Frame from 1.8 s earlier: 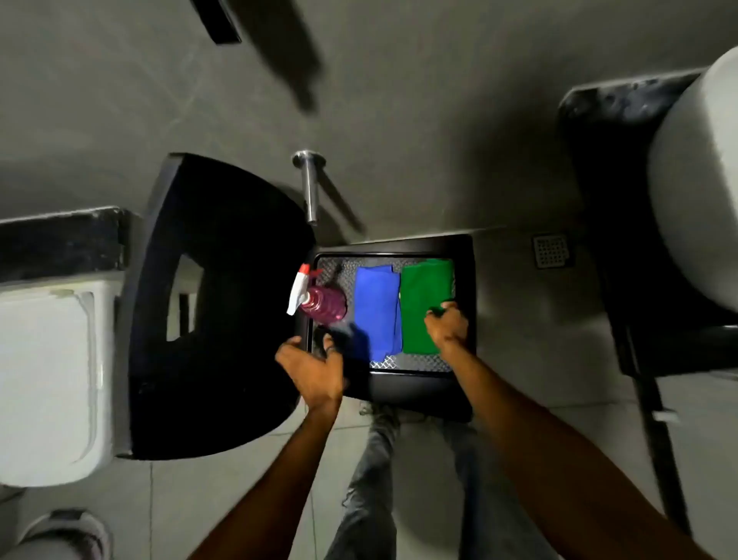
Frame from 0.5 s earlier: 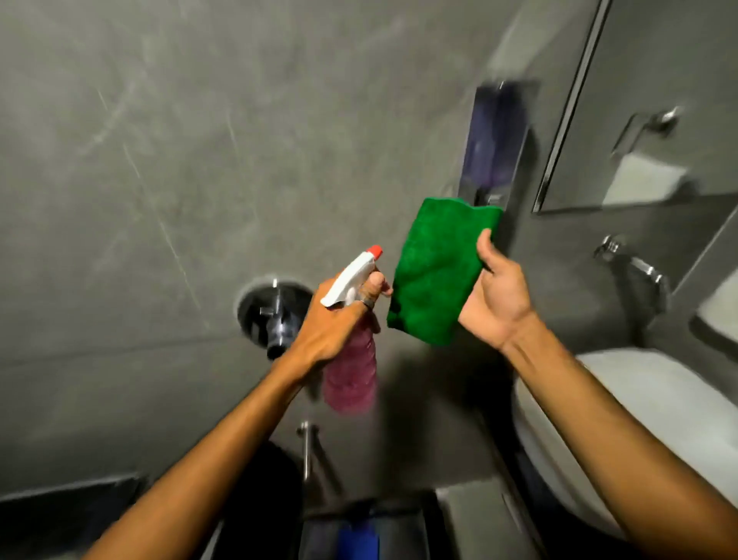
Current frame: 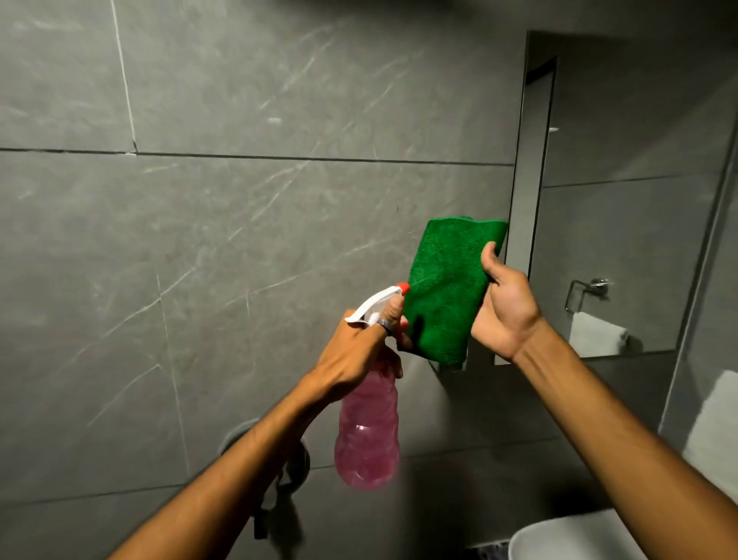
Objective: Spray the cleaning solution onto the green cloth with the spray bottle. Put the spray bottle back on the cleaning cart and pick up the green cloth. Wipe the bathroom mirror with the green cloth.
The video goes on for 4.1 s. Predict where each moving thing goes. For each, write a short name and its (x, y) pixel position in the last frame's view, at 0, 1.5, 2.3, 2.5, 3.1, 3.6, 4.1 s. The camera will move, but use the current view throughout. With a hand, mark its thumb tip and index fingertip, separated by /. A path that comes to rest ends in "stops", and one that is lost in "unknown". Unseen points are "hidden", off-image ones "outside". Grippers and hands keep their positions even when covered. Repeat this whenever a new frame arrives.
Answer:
pink spray bottle: (369, 406) outside outside outside hidden hidden hidden
green cloth: (450, 289) outside outside (385, 559) (564, 270) (548, 41) (677, 86)
left hand: (401, 297)/(410, 282) outside outside (349, 543)/(377, 554) (521, 223)/(506, 222) (496, 126)/(488, 85) (497, 134)/(496, 88)
right hand: (485, 246)/(439, 253) outside outside (430, 511)/(386, 510) (618, 259)/(589, 244) (525, 62)/(525, 21) (701, 48)/(720, 21)

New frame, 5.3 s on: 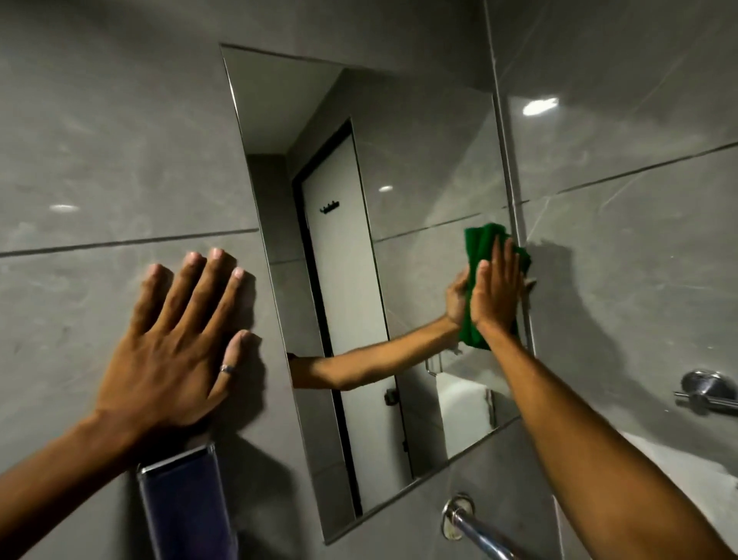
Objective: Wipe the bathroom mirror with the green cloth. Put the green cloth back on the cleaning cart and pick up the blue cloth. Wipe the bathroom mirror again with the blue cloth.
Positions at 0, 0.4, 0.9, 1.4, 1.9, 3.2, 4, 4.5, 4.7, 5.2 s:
green cloth: (483, 271) (404, 341) (433, 396) (484, 399) outside hidden hidden hidden hidden hidden
blue cloth: hidden hidden hidden hidden hidden hidden outside (304, 476) (307, 445) (506, 372)
left hand: (243, 338)/(233, 269) (245, 337)/(234, 268) (244, 339)/(234, 269) (244, 338)/(233, 269) (162, 365)/(183, 314) unknown
right hand: (488, 262)/(500, 241) (391, 341)/(412, 309) (426, 404)/(445, 368) (496, 389)/(513, 373) (376, 516)/(336, 506) unknown

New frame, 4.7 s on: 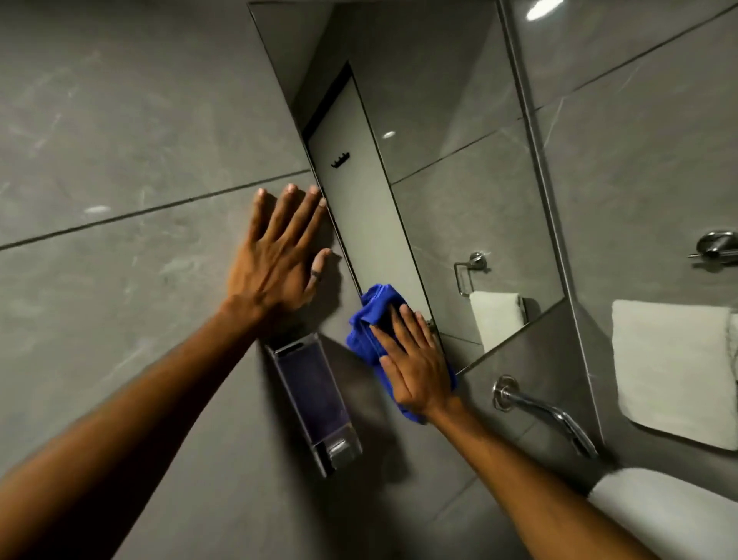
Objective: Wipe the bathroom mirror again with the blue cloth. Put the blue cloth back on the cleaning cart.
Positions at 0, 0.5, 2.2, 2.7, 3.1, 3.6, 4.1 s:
blue cloth: (381, 337) (537, 267) (422, 37) (340, 145) (501, 194) (397, 324) outside
left hand: (326, 251)/(316, 201) (330, 249)/(317, 196) (277, 135)/(258, 83) (287, 171)/(257, 122) (305, 211)/(282, 158) (302, 246)/(301, 215) outside
right hand: (385, 353)/(379, 315) (542, 254)/(557, 236) (418, 9)/outside (332, 153)/(329, 107) (504, 182)/(517, 167) (412, 285)/(391, 285) outside

